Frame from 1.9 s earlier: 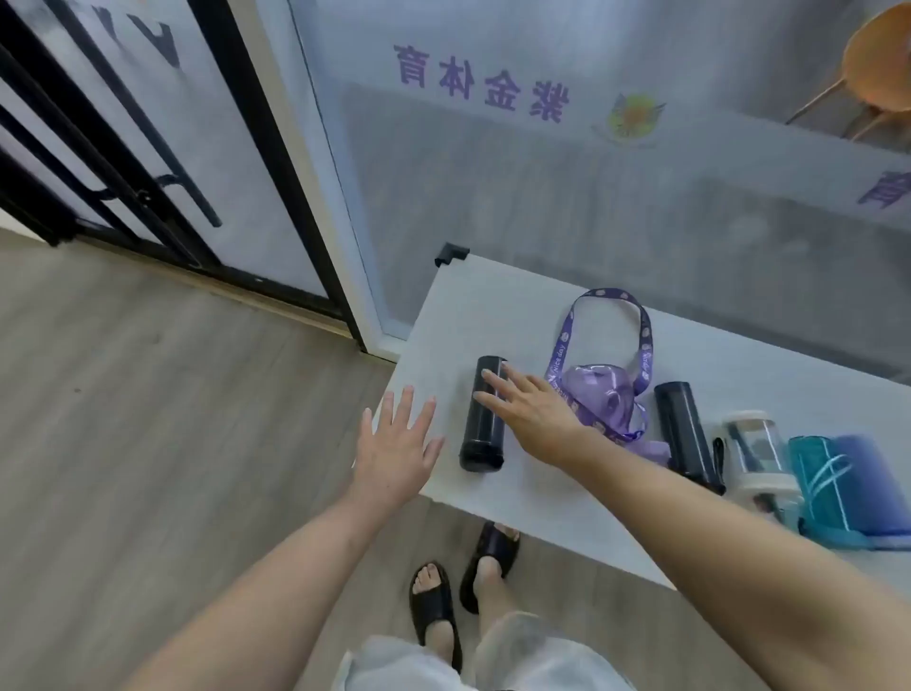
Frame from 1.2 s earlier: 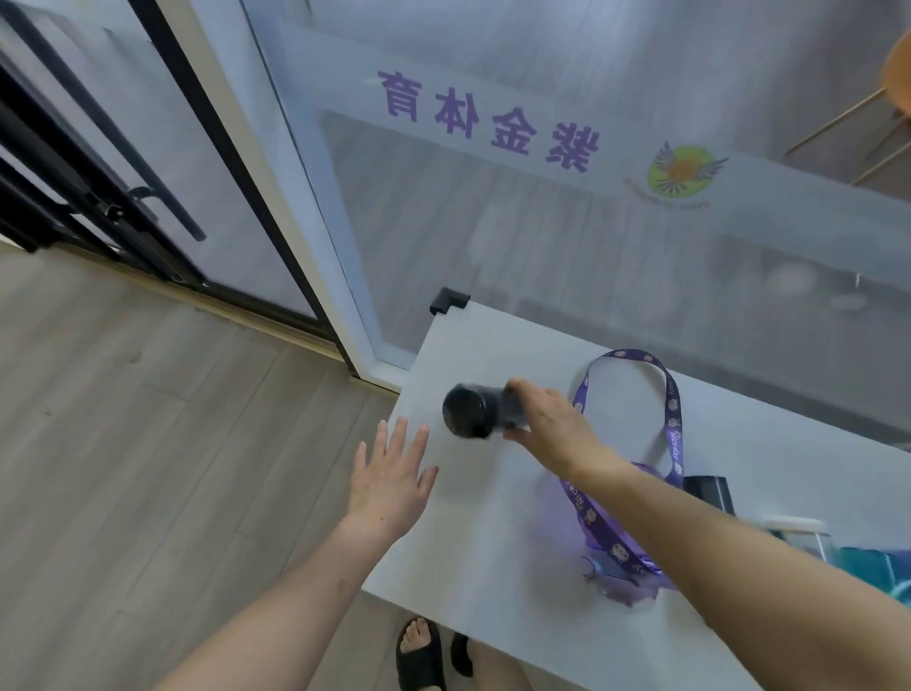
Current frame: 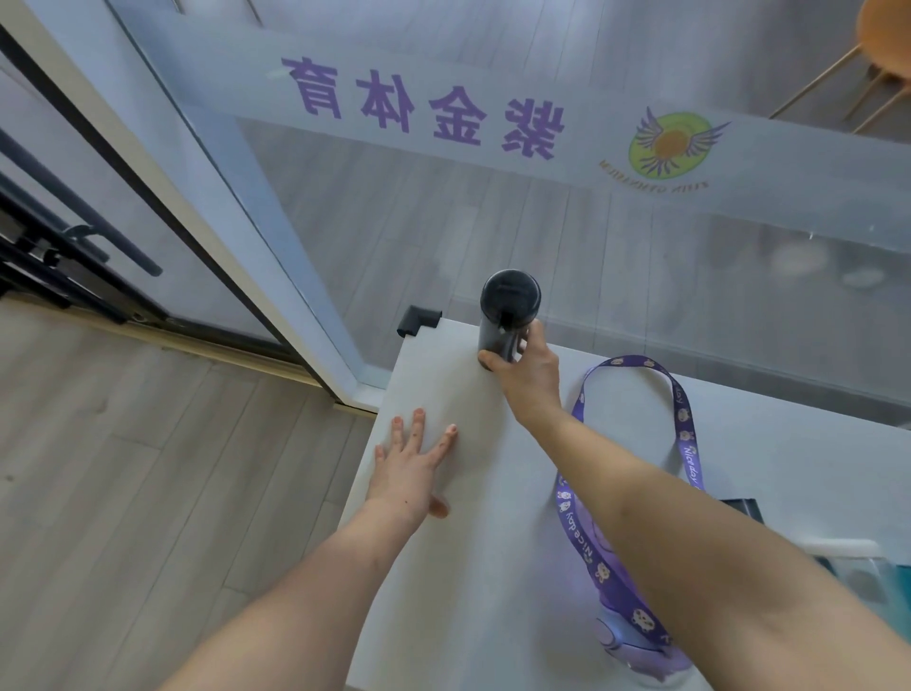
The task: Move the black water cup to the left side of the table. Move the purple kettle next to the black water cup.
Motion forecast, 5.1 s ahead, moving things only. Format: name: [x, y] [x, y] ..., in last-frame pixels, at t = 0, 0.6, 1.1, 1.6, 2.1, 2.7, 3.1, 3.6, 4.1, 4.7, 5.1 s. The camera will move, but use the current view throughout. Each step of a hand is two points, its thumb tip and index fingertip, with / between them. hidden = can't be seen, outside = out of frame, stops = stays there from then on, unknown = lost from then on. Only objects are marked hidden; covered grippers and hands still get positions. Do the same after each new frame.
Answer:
purple kettle with lanyard: [631, 598] [631, 598] [631, 598] [631, 598] [628, 576] [645, 484] [652, 459] [639, 462] [629, 460] [610, 382] [610, 374]
left hand: [440, 505]/[449, 422] [440, 503]/[450, 420] [439, 502]/[448, 420] [493, 567]/[505, 480] [494, 571]/[506, 481] [493, 569]/[508, 482] [493, 567]/[506, 480] [495, 570]/[508, 481] [500, 552]/[500, 455] stops
right hand: [482, 356]/[511, 331] [482, 354]/[512, 329] [515, 375]/[546, 340] [652, 645]/[661, 555] [629, 690]/[619, 568] [648, 440]/[651, 441] [681, 400]/[671, 397] [648, 475]/[647, 405] [619, 506]/[659, 417] [625, 420]/[631, 334] [627, 414]/[631, 326]

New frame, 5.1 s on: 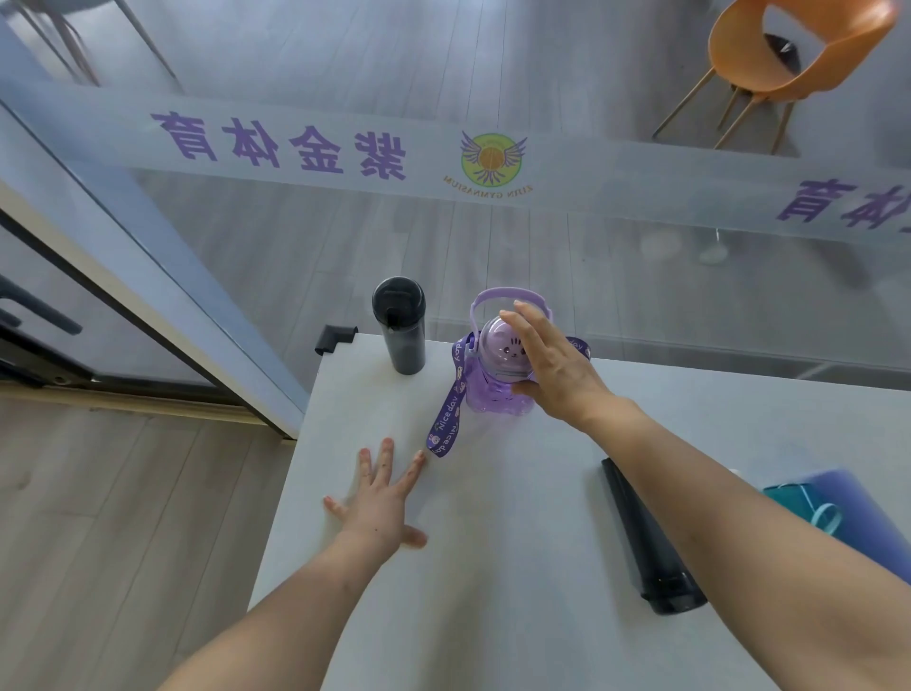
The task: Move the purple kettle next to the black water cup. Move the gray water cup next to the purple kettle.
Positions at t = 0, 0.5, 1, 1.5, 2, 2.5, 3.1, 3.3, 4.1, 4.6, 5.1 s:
dark gray water cup with wrist strap: [648, 541] [648, 541] [648, 541] [648, 541] [676, 544] [669, 438] [684, 429] [672, 429] [670, 420] [645, 391] [628, 356]
left hand: [424, 542]/[421, 449] [424, 540]/[421, 447] [424, 538]/[421, 446] [523, 588]/[528, 511] [552, 592]/[559, 506] [561, 567]/[551, 495] [574, 554]/[556, 468] stops
right hand: [519, 393]/[505, 314] [517, 391]/[505, 313] [515, 393]/[509, 308] [679, 536]/[642, 504] [658, 522]/[610, 515] [643, 466]/[647, 426] [638, 465]/[661, 421] [641, 466]/[649, 412] [608, 446]/[661, 427] [607, 430]/[635, 408] [595, 396]/[622, 370]

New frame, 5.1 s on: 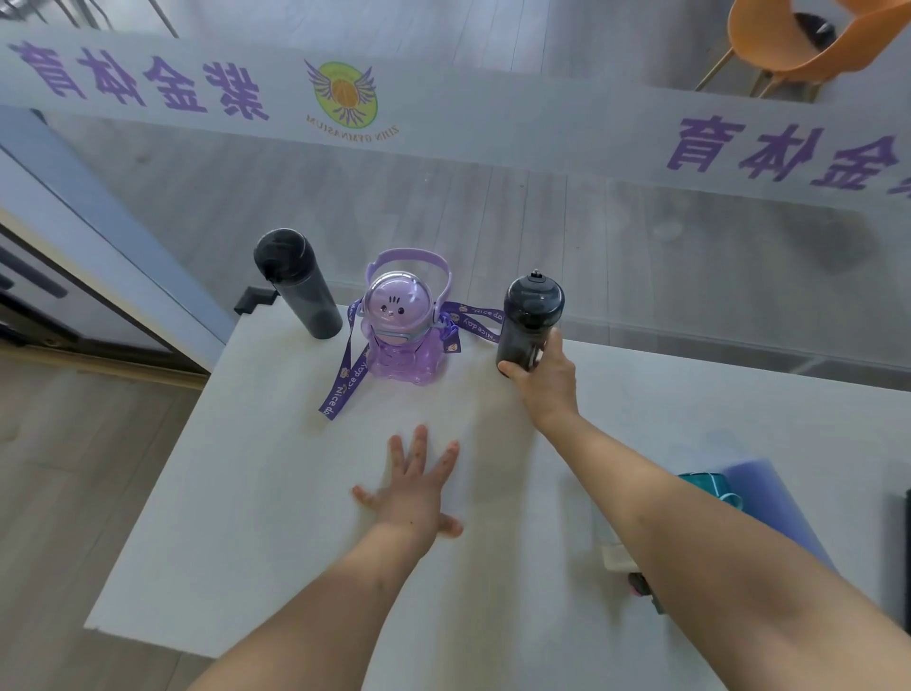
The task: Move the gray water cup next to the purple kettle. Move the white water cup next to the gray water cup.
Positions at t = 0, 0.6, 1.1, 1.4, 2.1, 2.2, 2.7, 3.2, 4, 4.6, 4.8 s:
white water cup with handle: [615, 544] [615, 544] [615, 544] [641, 549] [668, 450] [667, 450] [674, 455] [658, 440] [633, 358] [620, 354] [618, 353]
left hand: [459, 530]/[454, 440] [459, 529]/[454, 440] [458, 529]/[453, 439] [465, 526]/[466, 451] [509, 555]/[520, 473] [507, 555]/[520, 472] [507, 552]/[519, 473] [551, 525]/[539, 442] stops
right hand: [502, 367]/[533, 342] [500, 365]/[532, 341] [549, 386]/[559, 363] [617, 517]/[607, 480] [645, 399]/[634, 416] [651, 403]/[657, 423] [647, 433]/[676, 383] [633, 462]/[659, 388] [624, 373]/[641, 319] [616, 370]/[630, 314] [616, 371]/[630, 311]

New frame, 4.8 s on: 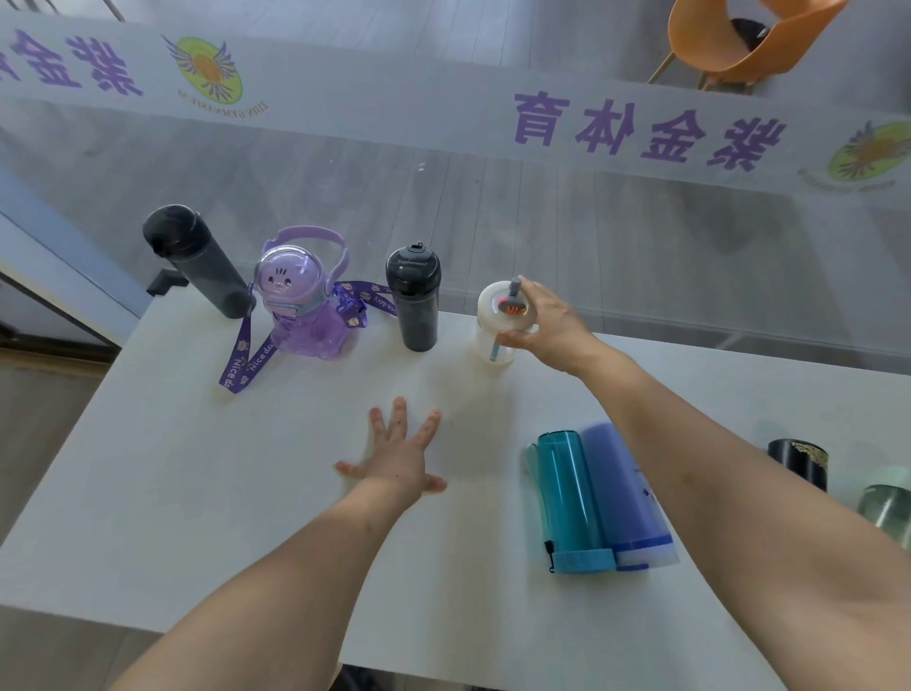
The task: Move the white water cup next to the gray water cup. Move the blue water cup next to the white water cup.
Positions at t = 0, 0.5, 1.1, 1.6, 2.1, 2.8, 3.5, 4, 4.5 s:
teal blue water cup: [571, 502] [571, 502] [570, 504] [564, 428] [578, 395] [592, 378] [606, 327] stops
left hand: [443, 485]/[437, 408] [442, 485]/[437, 409] [463, 506]/[455, 430] [461, 507]/[455, 429] [461, 507]/[456, 429] [505, 486]/[495, 408] stops
right hand: [498, 338]/[515, 283] [511, 335]/[544, 271] [580, 588]/[541, 508] [571, 407]/[556, 399] [602, 357]/[593, 365] [574, 393]/[617, 345] [594, 342]/[626, 301] stops

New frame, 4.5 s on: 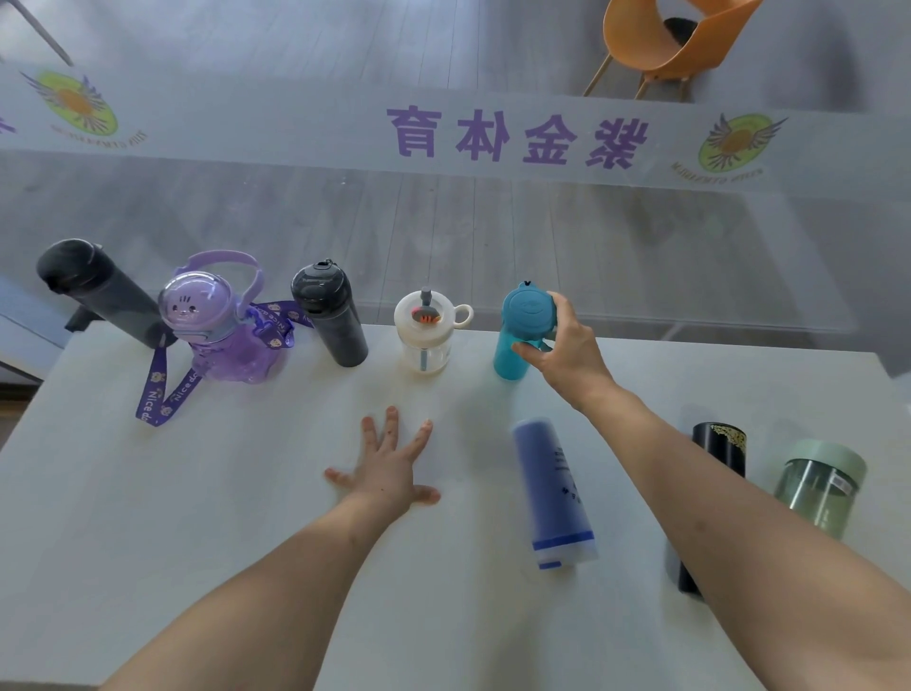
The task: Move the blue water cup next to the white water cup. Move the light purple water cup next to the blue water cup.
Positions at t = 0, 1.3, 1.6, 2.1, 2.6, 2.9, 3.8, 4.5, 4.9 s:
light purple water cup: [554, 493] [589, 447] [620, 404] [625, 393] [610, 360] [608, 335] stops
left hand: [439, 495]/[429, 417] [444, 507]/[440, 442] [490, 509]/[480, 446] [540, 491]/[516, 432] [550, 494]/[532, 424] stops
right hand: [515, 348]/[540, 297] [582, 473]/[636, 422] [603, 421]/[649, 362] [593, 427]/[653, 343] [588, 403]/[612, 356] [585, 378]/[611, 341] [585, 373]/[612, 331] [587, 375]/[613, 336] [610, 394]/[629, 354]

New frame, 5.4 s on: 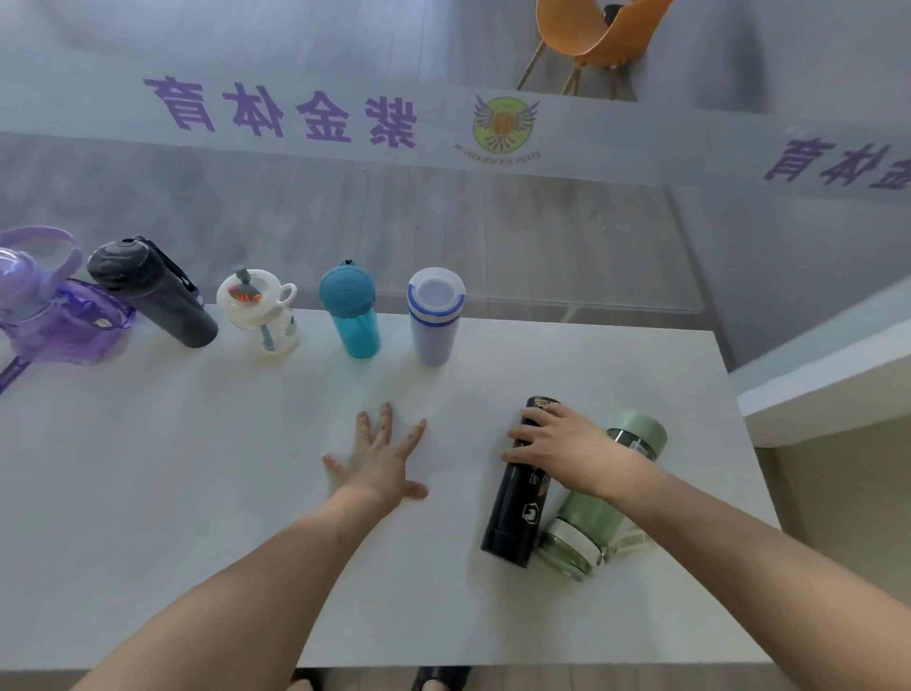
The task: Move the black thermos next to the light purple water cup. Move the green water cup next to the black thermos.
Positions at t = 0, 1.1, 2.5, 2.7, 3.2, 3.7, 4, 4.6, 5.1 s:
black thermos with gold print: [522, 482] [550, 348] [532, 310] stops
green water cup: [601, 497] [601, 497] [601, 497] [601, 497] [601, 497] [595, 504] [603, 501] [703, 376] [704, 395]
left hand: [424, 490]/[421, 416] [437, 483]/[435, 406] [436, 481]/[434, 404] [435, 483]/[435, 405] [436, 478]/[437, 412] [498, 524]/[502, 461] [501, 525]/[502, 461] [541, 489]/[534, 437] [541, 492]/[538, 438]
right hand: [539, 458]/[506, 454] [513, 385]/[547, 365] [498, 343]/[533, 328] [497, 344]/[533, 327] [579, 421]/[571, 405] [657, 476]/[602, 446] [652, 466]/[616, 446] [648, 426]/[689, 400] [650, 437]/[684, 408]

